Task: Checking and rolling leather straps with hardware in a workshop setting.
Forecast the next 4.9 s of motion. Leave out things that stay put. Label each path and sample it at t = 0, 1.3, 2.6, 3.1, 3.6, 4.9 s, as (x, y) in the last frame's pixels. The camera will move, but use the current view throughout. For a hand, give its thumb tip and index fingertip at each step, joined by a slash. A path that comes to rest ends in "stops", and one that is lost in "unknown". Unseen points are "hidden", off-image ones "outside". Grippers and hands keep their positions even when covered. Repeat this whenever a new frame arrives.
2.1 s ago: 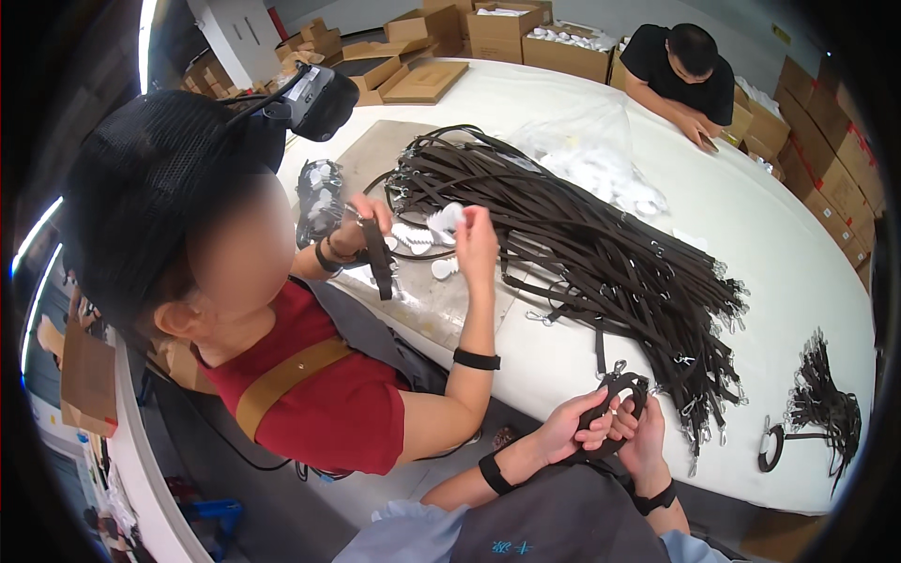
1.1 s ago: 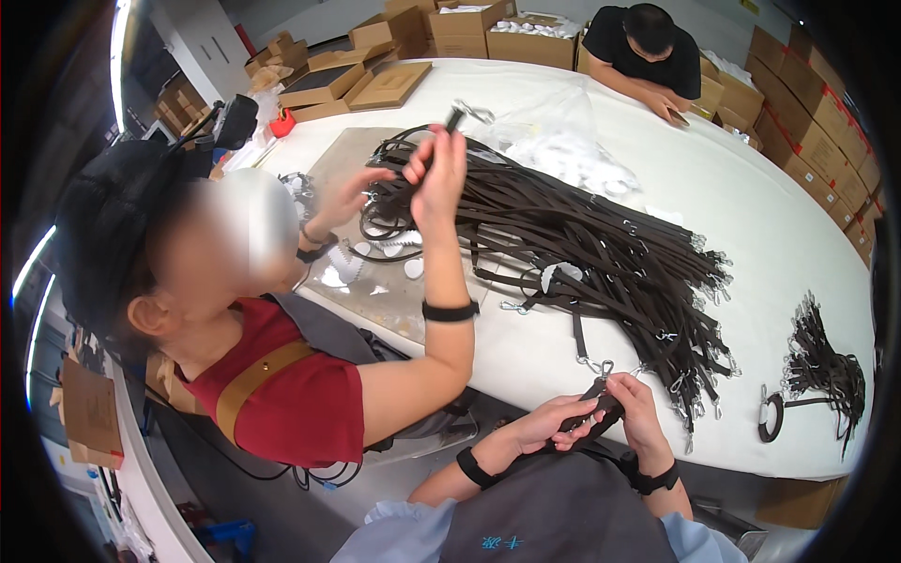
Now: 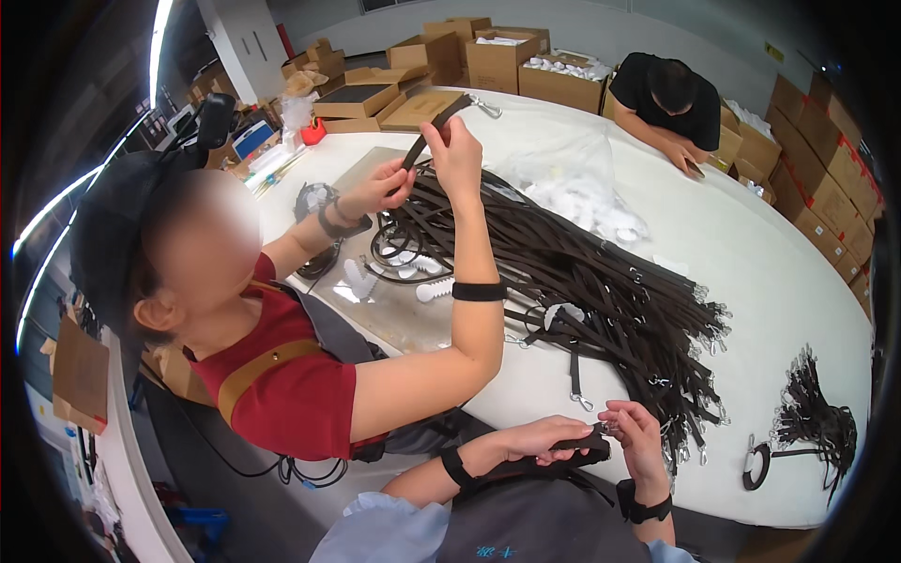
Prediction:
coiled dark leather strap with metal clasps: (586, 449) (650, 349) (619, 430) (604, 434) (609, 438) (616, 405)
left hand: (589, 426)/(583, 454) (649, 311)/(641, 341) (645, 398)/(633, 426) (606, 398)/(619, 425) (619, 401)/(624, 422) (608, 371)/(628, 382)
right hand: (622, 412)/(611, 406) (662, 412)/(672, 392) (643, 420)/(634, 398) (628, 411)/(613, 401) (632, 411)/(619, 400) (650, 368)/(634, 358)

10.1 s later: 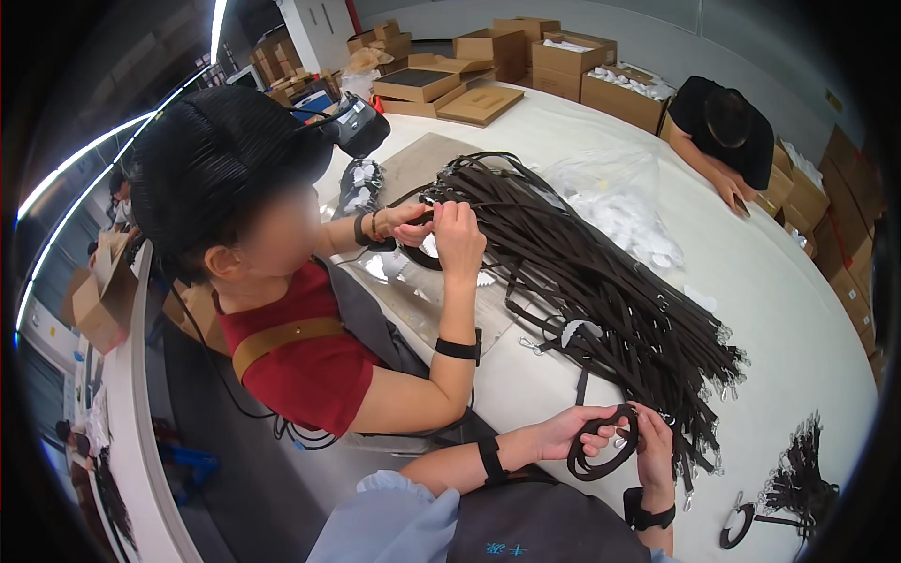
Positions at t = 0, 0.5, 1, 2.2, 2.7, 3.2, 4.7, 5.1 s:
coiled dark leather strap with metal clasps: (602, 443) (602, 443) (603, 444) (603, 445) (602, 445) (603, 446) (407, 143) (392, 157)
right hand: (646, 414)/(631, 405) (646, 414)/(631, 406) (649, 413)/(635, 402) (647, 415)/(631, 408) (647, 416)/(631, 409) (647, 417)/(631, 410) (623, 442)/(615, 442) (625, 440)/(619, 438)

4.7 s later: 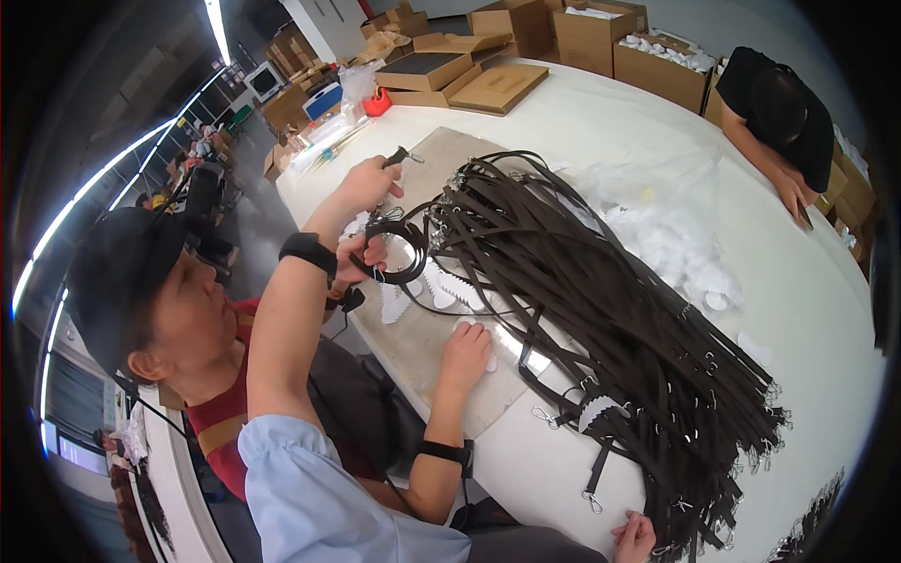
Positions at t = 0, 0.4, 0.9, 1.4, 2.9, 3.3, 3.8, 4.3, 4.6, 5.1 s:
coiled dark leather strap with metal clasps: (386, 169) (368, 191) (376, 186) (427, 192) (563, 199) outside hidden hidden hidden hidden
left hand: (400, 170)/(395, 180) (382, 189)/(377, 203) (388, 182)/(386, 196) (433, 192)/(428, 201) (569, 174)/(572, 200) outside unknown
right hand: (636, 519)/(629, 514) (638, 519)/(633, 512) (640, 514)/(631, 516) (640, 515)/(631, 517) (632, 522)/(627, 521) outside unknown

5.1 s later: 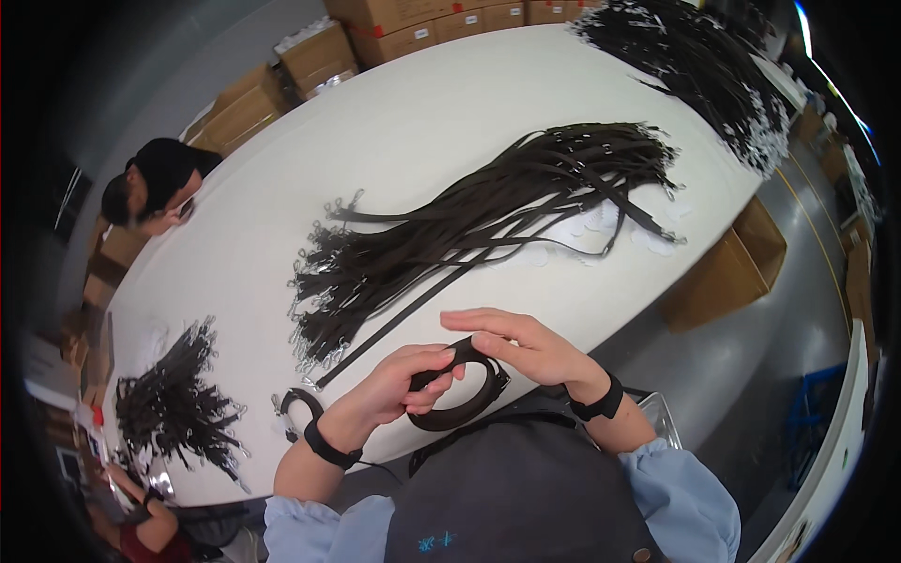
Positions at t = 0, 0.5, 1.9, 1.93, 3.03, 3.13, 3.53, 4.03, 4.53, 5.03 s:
coiled dark leather strap with metal clasps: (456, 386) (481, 375) (452, 372) (451, 371) (473, 374) (470, 370) (434, 362) (442, 373) (447, 365) (431, 363)
white serrated plastic tie: hidden (534, 258) (534, 258) (534, 258) (534, 258) (534, 258) (528, 266) (488, 348) (453, 358) (484, 339)
left hand: (444, 349)/(454, 376) (444, 345)/(483, 352) (410, 360)/(439, 370) (408, 360)/(437, 369) (432, 360)/(459, 370) (430, 359)/(457, 368) (391, 361)/(413, 360) (392, 373)/(411, 378) (398, 368)/(423, 364) (385, 373)/(417, 365)
right hand: (478, 346)/(452, 326) (487, 342)/(461, 334) (520, 276)/(503, 265) (525, 273)/(510, 263) (543, 261)/(545, 243) (538, 268)/(540, 252) (539, 265)/(539, 254) (491, 335)/(477, 321) (470, 359)/(459, 332) (489, 325)/(478, 320)

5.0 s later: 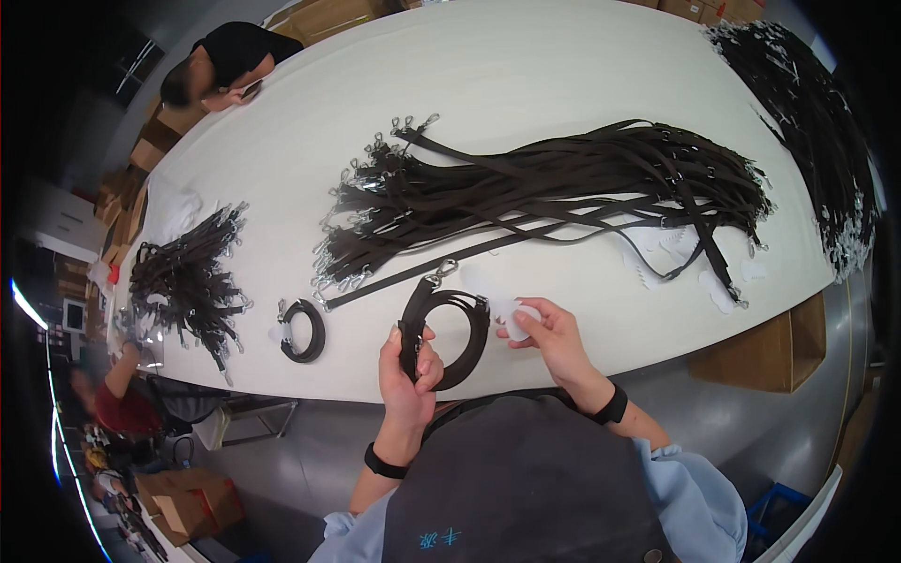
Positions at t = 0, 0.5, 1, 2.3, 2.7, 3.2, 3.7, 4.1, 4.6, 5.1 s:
coiled dark leather strap with metal clasps: (442, 335) (414, 327) (442, 336) (481, 353) (477, 343) (481, 350) (485, 353) (482, 352) stops
white serrated plastic tie: (511, 317) (502, 321) (468, 339) (493, 356) (486, 337) (486, 341) (485, 344) (474, 337) (474, 344) (476, 353)
left hand: (391, 330)/(427, 333) (386, 332)/(409, 333) (439, 349)/(438, 320) (475, 360)/(479, 344) (479, 332)/(477, 322) (478, 339)/(471, 335) (481, 345)/(477, 339) (472, 332)/(471, 338) (456, 321)/(457, 335) (464, 330)/(469, 338)
right hand: (519, 313)/(510, 302) (523, 323)/(516, 315) (465, 331)/(447, 334) (497, 359)/(488, 355) (492, 338)/(481, 339) (506, 330)/(502, 339) (509, 333)/(507, 338) (483, 340)/(483, 359) (486, 357)/(480, 364) (480, 365)/(475, 372)

